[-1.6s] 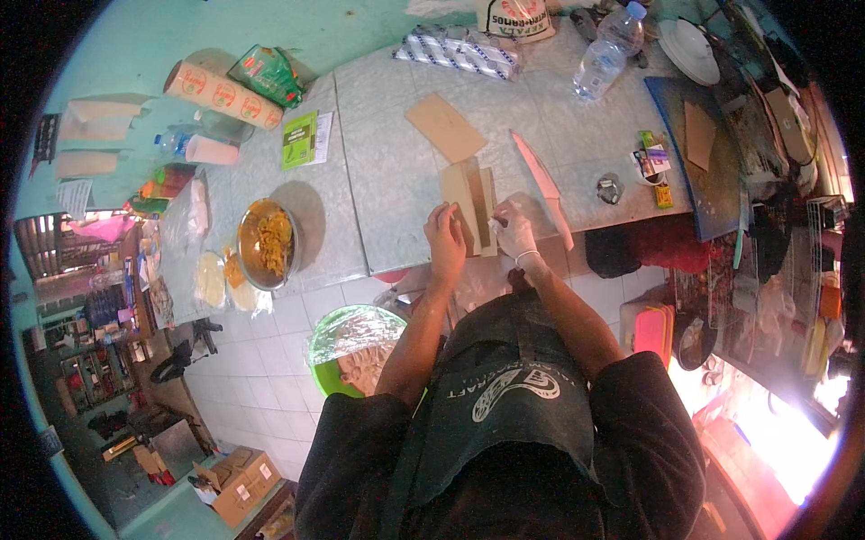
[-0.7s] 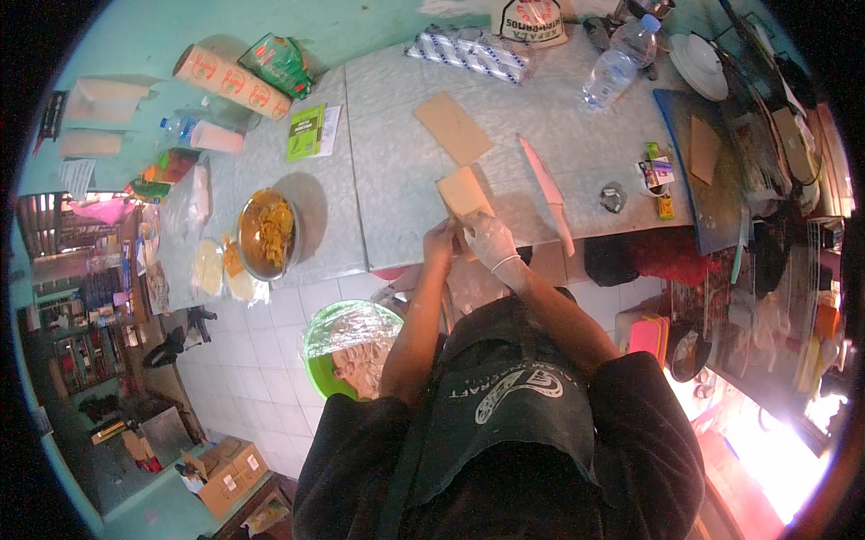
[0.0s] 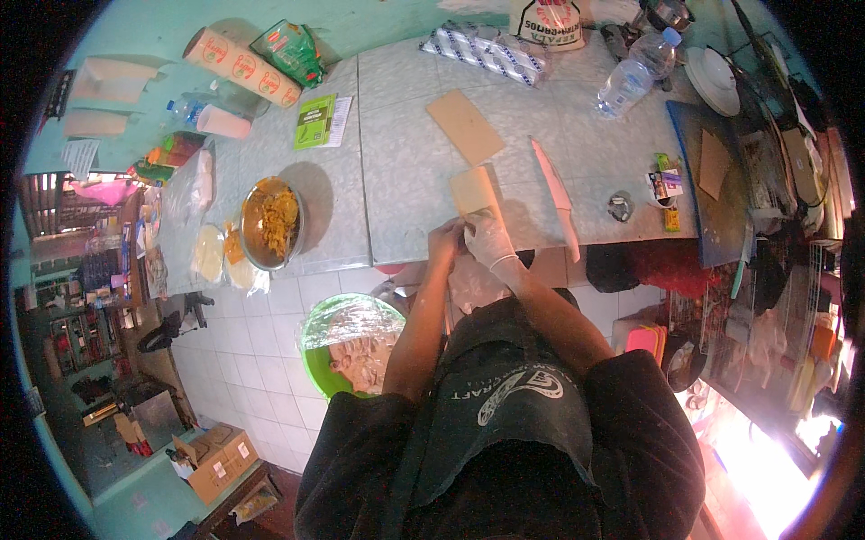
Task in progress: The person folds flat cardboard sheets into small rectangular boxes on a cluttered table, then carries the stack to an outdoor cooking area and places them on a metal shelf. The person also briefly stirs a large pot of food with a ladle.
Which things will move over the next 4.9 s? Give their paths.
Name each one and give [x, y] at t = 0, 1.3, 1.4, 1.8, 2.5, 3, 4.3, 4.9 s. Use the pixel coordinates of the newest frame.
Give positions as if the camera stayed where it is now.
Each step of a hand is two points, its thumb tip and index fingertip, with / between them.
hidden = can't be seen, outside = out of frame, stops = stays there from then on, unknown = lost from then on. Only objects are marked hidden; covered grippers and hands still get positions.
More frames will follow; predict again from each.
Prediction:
brown cardboard sheet: [477, 200] [484, 207] [484, 207] [488, 213] [486, 214] [480, 213] [471, 157] [463, 135]
left hand: [460, 220]/[466, 220] [475, 213]/[470, 207] [477, 211]/[470, 204] [477, 206]/[472, 200] [477, 205]/[470, 202] [470, 202]/[463, 200] [457, 165]/[460, 172] [454, 151]/[454, 157]
right hand: [466, 227]/[466, 220] [500, 223]/[502, 210] [499, 222]/[503, 208] [499, 195]/[505, 178] [507, 178]/[503, 178] [495, 196]/[499, 192] [501, 179]/[501, 173] [493, 157]/[493, 152]

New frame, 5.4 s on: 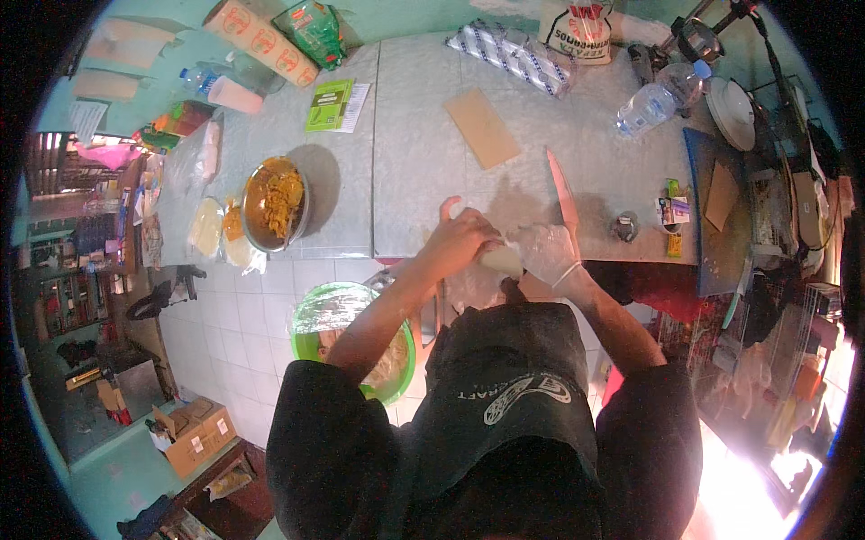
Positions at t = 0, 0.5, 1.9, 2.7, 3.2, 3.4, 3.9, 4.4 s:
brown cardboard sheet: [501, 259] [494, 272] [479, 202] [506, 234] [508, 248] [511, 248] [508, 252] [494, 223]
left hand: [487, 243]/[493, 232] [454, 263]/[462, 256] [472, 206]/[484, 203] [486, 235]/[484, 230] [497, 238]/[497, 229] [503, 240]/[510, 244] [505, 239]/[507, 239] [488, 217]/[490, 211]
right hand: [521, 252]/[515, 241] [544, 279]/[536, 266] [518, 254]/[518, 230] [524, 231]/[520, 219] [529, 232]/[520, 227] [531, 234]/[535, 221] [532, 229]/[529, 223] [524, 220]/[526, 211]

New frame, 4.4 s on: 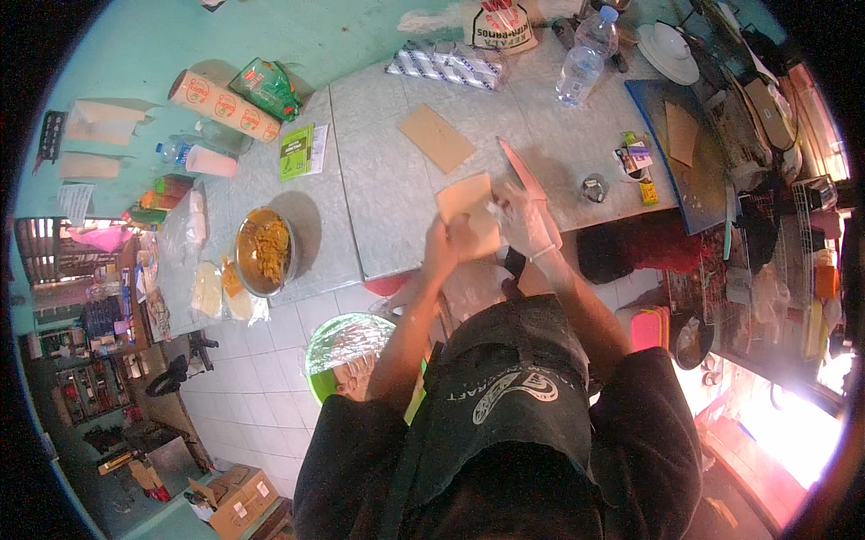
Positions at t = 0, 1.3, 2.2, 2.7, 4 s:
brown cardboard sheet: [468, 217] [459, 211] [381, 245] [407, 233] [450, 207]
pink kitchen knife: [530, 186] [530, 186] [546, 207] [540, 236] [507, 276]
left hand: [460, 214]/[462, 209] [456, 211]/[452, 202] [374, 253]/[367, 246] [398, 234]/[397, 236] [441, 211]/[435, 212]
right hand: [494, 207]/[494, 198] [489, 203]/[491, 162] [549, 257]/[552, 232] [553, 285]/[554, 265] [515, 303]/[514, 274]

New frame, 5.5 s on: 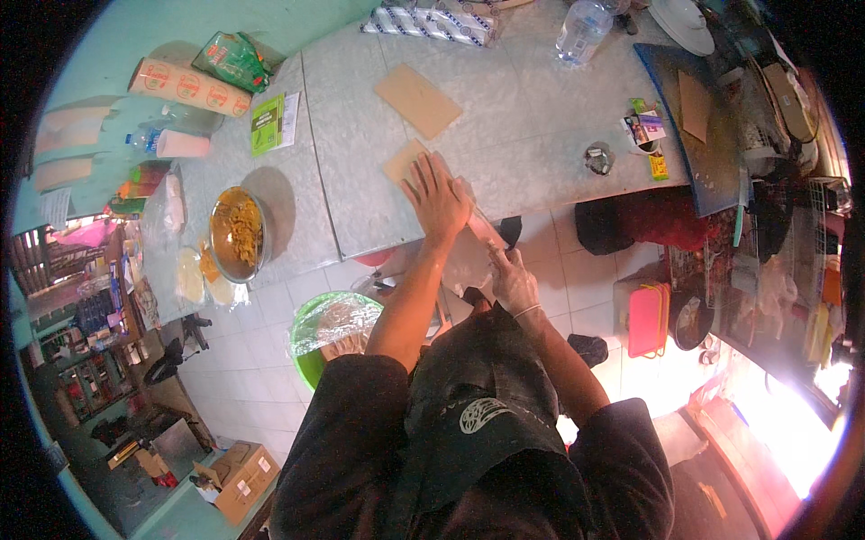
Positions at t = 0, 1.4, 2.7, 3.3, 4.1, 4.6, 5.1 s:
pink kitchen knife: [488, 235] [476, 257] [466, 243] [454, 246] [455, 243] stops
left hand: [457, 182]/[434, 156] [450, 206]/[433, 169] [446, 211]/[437, 175] [441, 192]/[432, 160] stops
right hand: [494, 269]/[490, 243] [496, 291]/[483, 267] [479, 271]/[467, 247] [473, 279]/[461, 252] [470, 270]/[458, 248] [475, 267]/[458, 244] [481, 266]/[463, 246]

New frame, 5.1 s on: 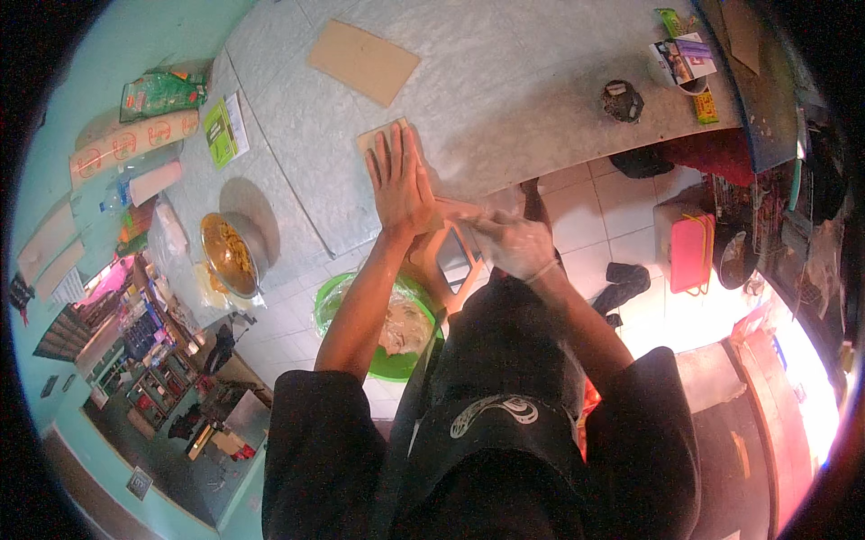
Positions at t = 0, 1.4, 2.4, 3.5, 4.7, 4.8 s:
brown cardboard sheet: [397, 170] [413, 193] stops
pink kitchen knife: [457, 211] [458, 225] [466, 207] [438, 178] [443, 173] [456, 184]
left hand: [426, 167]/[407, 130] [436, 189]/[436, 152] [428, 192]/[425, 156] [435, 174]/[427, 134] [436, 180]/[433, 141] [438, 185]/[435, 147]
right hand: [487, 238]/[462, 218] [482, 255]/[469, 233] [489, 241]/[478, 219] [459, 216]/[444, 192] [460, 210]/[452, 186] [478, 231]/[471, 206]

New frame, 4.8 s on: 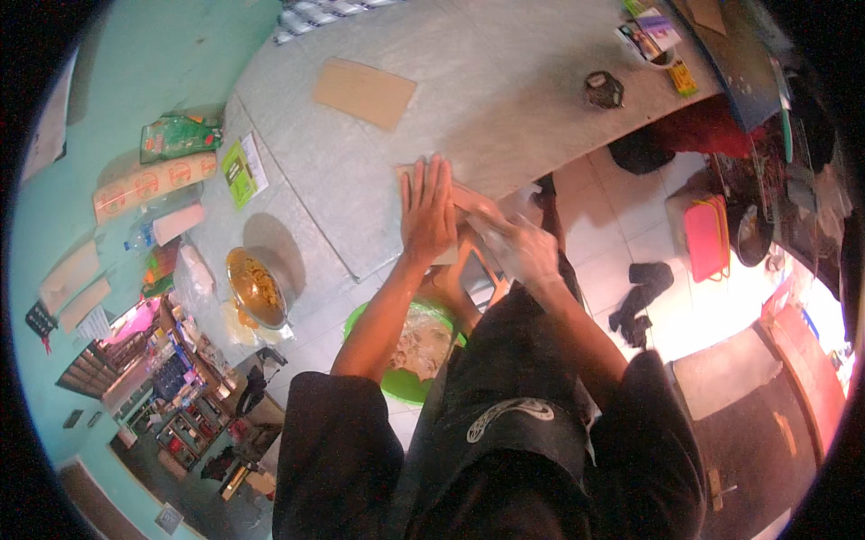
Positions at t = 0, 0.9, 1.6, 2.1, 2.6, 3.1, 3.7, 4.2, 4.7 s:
brown cardboard sheet: [428, 211] [429, 208] [430, 208] [428, 208] [428, 207] [432, 208] [422, 200] [415, 215] [359, 101]
pink kitchen knife: [466, 198] [469, 197] [466, 191] [468, 189] [470, 126] [508, 89] stops
left hand: [450, 202]/[442, 166] [438, 190]/[410, 161] [436, 198]/[400, 178] [432, 196]/[397, 176] [432, 195]/[398, 175] [434, 195]/[395, 176] [430, 259]/[418, 248] [433, 247]/[422, 245] [384, 130]/[384, 137]
right hand: [494, 241]/[484, 218] [495, 230]/[483, 207] [480, 233]/[481, 200] [500, 228]/[483, 204] [510, 183]/[497, 151] [520, 152]/[516, 118] [447, 238]/[434, 221] [453, 226]/[447, 215] [403, 100]/[401, 90]

